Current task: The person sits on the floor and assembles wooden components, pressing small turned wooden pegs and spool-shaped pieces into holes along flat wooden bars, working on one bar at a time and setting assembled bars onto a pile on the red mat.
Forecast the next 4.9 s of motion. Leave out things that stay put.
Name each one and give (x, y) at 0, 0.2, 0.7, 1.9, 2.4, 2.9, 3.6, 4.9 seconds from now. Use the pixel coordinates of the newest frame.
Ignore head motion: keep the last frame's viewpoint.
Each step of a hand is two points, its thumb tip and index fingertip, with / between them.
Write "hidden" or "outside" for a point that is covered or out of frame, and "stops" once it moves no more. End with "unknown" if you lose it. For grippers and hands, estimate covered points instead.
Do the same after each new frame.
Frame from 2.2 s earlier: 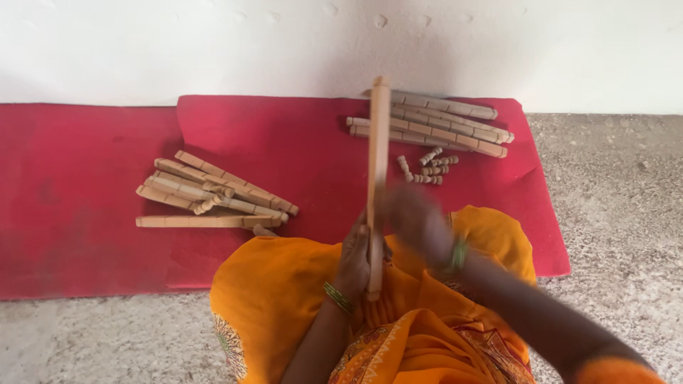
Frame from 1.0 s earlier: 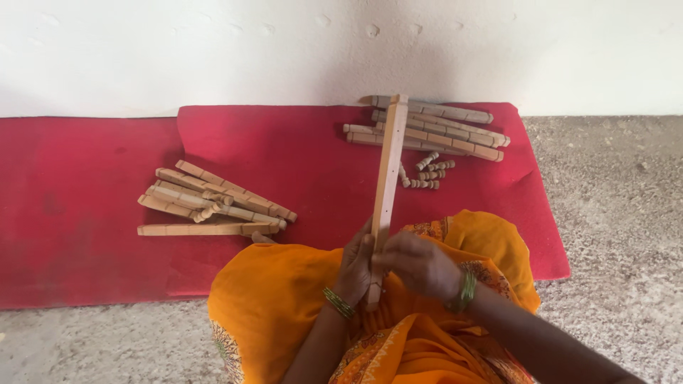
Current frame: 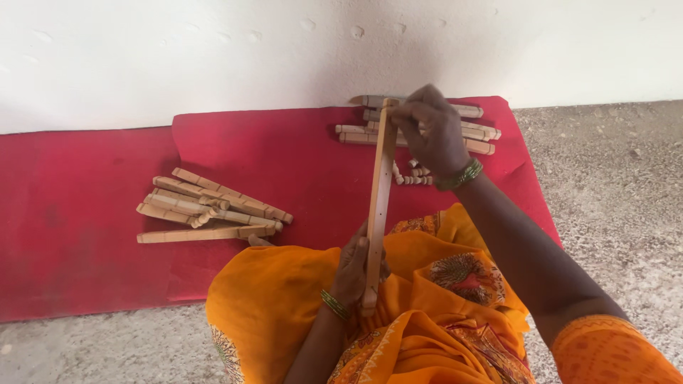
long pale wooden bar with small holes: (379, 205) (369, 202) (353, 201) (351, 202) (364, 211) (363, 208) (369, 218) (365, 192)
small crumpled brown-orange rag: (391, 113) (392, 149) (394, 234) hidden hidden (407, 226) (454, 222) hidden
left hand: (362, 237)/(374, 214) (355, 233)/(367, 213) (354, 230)/(368, 211) (342, 228)/(364, 218) (350, 234)/(370, 225) (376, 254)/(372, 212) (359, 192)/(375, 158) (383, 189)/(377, 185)
right hand: (395, 119)/(395, 127) (383, 202)/(380, 204) (399, 235)/(397, 233) (370, 281)/(357, 279) (377, 209)/(373, 216) (412, 226)/(408, 225) (461, 222)/(460, 214) (373, 181)/(370, 174)

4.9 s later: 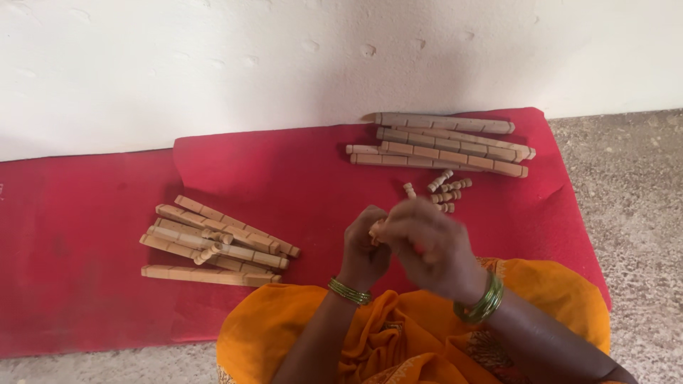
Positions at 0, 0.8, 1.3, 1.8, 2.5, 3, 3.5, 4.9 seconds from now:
long pale wooden bar with small holes: (378, 231) (373, 239) (379, 227) (376, 227) (391, 233) (378, 235) (335, 223) hidden
small crumpled brown-orange rag: hidden hidden hidden hidden hidden (417, 192) (331, 198) (336, 221)
left hand: (398, 228)/(391, 224) (399, 223)/(388, 228) (407, 214)/(397, 224) (403, 210)/(393, 223) (414, 218)/(407, 221) (412, 227)/(392, 225) (313, 183)/(308, 157) (321, 200)/(330, 181)
right hand: (386, 233)/(382, 227) (387, 255)/(381, 250) (394, 232)/(394, 232) (394, 239)/(389, 237) (402, 219)/(402, 215) (416, 187)/(412, 182) (344, 203)/(339, 195) (342, 217)/(342, 215)

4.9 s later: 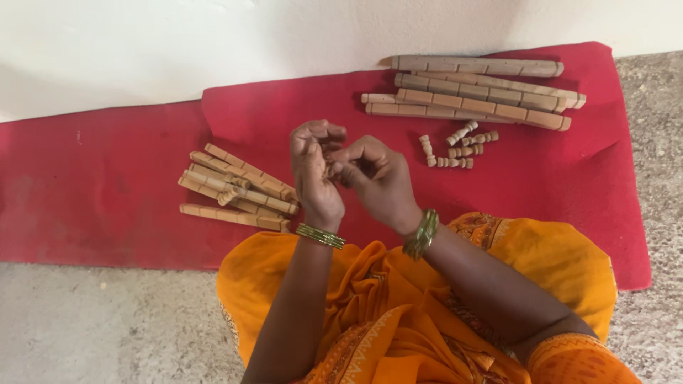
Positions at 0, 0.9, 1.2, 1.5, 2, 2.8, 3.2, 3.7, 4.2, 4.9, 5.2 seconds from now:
small crumpled brown-orange rag: (331, 169) (333, 170) (333, 168) (337, 168) (337, 168) (353, 139) (345, 158) (353, 156) (346, 160) (381, 128) (377, 130)
left hand: (310, 146)/(322, 127) (318, 140)/(326, 105) (315, 138)/(323, 105) (319, 138)/(328, 105) (318, 135)/(331, 105) (319, 136)/(332, 125) (317, 135)/(337, 114) (320, 137)/(332, 104) (318, 137)/(330, 103) (322, 137)/(334, 129) (337, 136)/(345, 133)
right hand: (338, 164)/(337, 162) (342, 162)/(342, 160) (342, 162)/(342, 159) (343, 159)/(343, 156) (343, 162)/(343, 159) (361, 137)/(356, 131) (346, 153)/(344, 149) (350, 152)/(348, 149) (349, 153)/(346, 149) (385, 119)/(383, 119) (379, 124)/(375, 121)

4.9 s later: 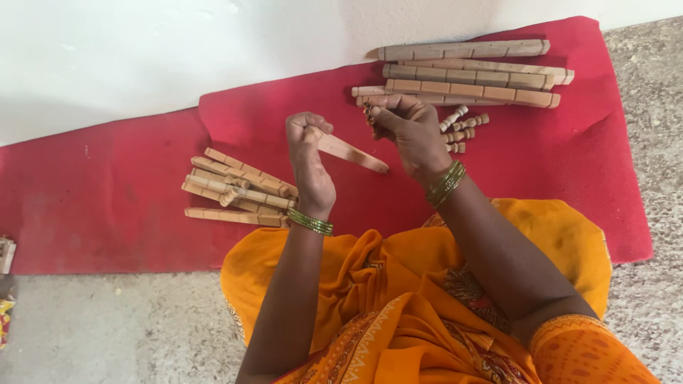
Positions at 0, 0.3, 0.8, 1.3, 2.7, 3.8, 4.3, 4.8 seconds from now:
long pale wooden bar with small holes: (341, 149) (346, 146) hidden hidden (340, 143) (327, 143) (332, 145) (333, 147)
small crumpled brown-orange rag: (371, 117) (367, 120) (331, 151) (333, 157) (388, 100) (337, 150) (345, 149) (344, 149)
left hand: (311, 130)/(323, 121) (326, 128)/(335, 125) (303, 121)/(323, 100) (307, 125)/(325, 94) (311, 123)/(325, 103) (302, 118)/(268, 90) (305, 119)/(271, 92) (305, 124)/(273, 95)
right hand: (374, 109)/(372, 109) (368, 114)/(364, 111) (336, 147)/(332, 143) (339, 146)/(336, 142) (392, 91)/(388, 84) (340, 143)/(339, 139) stops

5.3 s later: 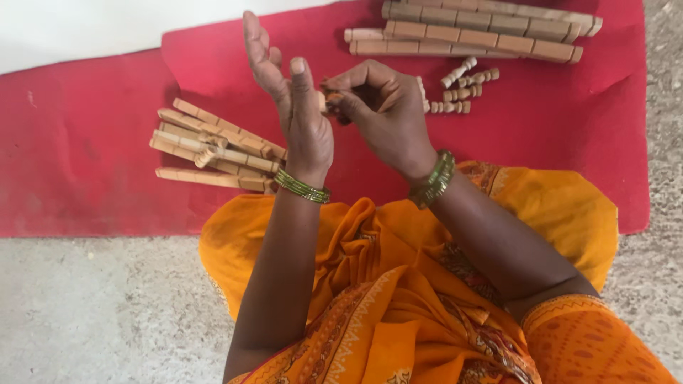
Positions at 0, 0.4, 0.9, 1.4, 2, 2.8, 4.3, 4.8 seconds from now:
long pale wooden bar with small holes: (323, 102) (319, 103) (328, 103) hidden hidden hidden (344, 131) (336, 128)
small crumpled brown-orange rag: (335, 103) (357, 72) (335, 92) (317, 111) (316, 115) (321, 120) (399, 130) (389, 128)
left hand: (292, 70)/(252, 29) (257, 56)/(281, 38) (286, 62)/(305, 50) (292, 66)/(307, 38) (283, 69)/(263, 25) (288, 75)/(270, 31) (377, 137)/(371, 124) (378, 134)/(374, 122)
right hand: (337, 92)/(333, 89) (362, 59)/(361, 60) (343, 76)/(339, 69) (324, 104)/(322, 96) (324, 112)/(323, 107) (328, 111)/(327, 107) (393, 124)/(391, 119) (391, 124)/(388, 120)

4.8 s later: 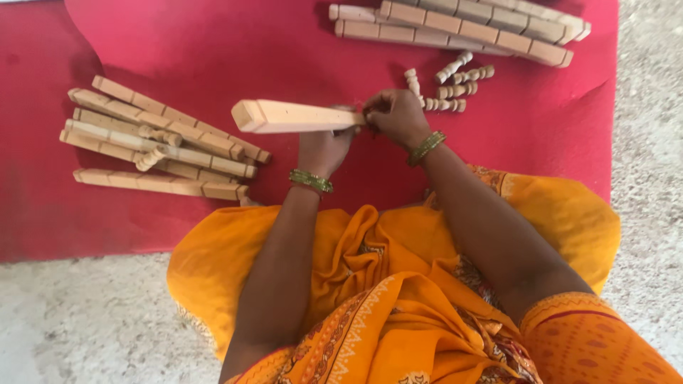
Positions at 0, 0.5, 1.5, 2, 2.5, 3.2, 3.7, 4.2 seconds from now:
long pale wooden bar with small holes: (312, 117) (319, 118) (237, 76) (307, 137) (394, 185) (373, 178) (369, 181) (360, 176)
small crumpled brown-orange rag: (368, 118) (376, 119) (411, 116) (402, 128) (404, 110) (408, 77) (396, 85) (372, 107)
left hand: (359, 126)/(354, 113) (356, 127)/(350, 112) (297, 92)/(297, 82) (354, 133)/(349, 122) (385, 172)/(403, 153) (373, 137)/(388, 114) (369, 139)/(382, 116) (363, 138)/(371, 111)
right hand: (370, 114)/(366, 109) (370, 116)/(365, 107) (413, 108)/(409, 92) (402, 121)/(399, 95) (419, 102)/(416, 75) (413, 74)/(408, 71) (402, 86)/(396, 81) (378, 97)/(373, 98)

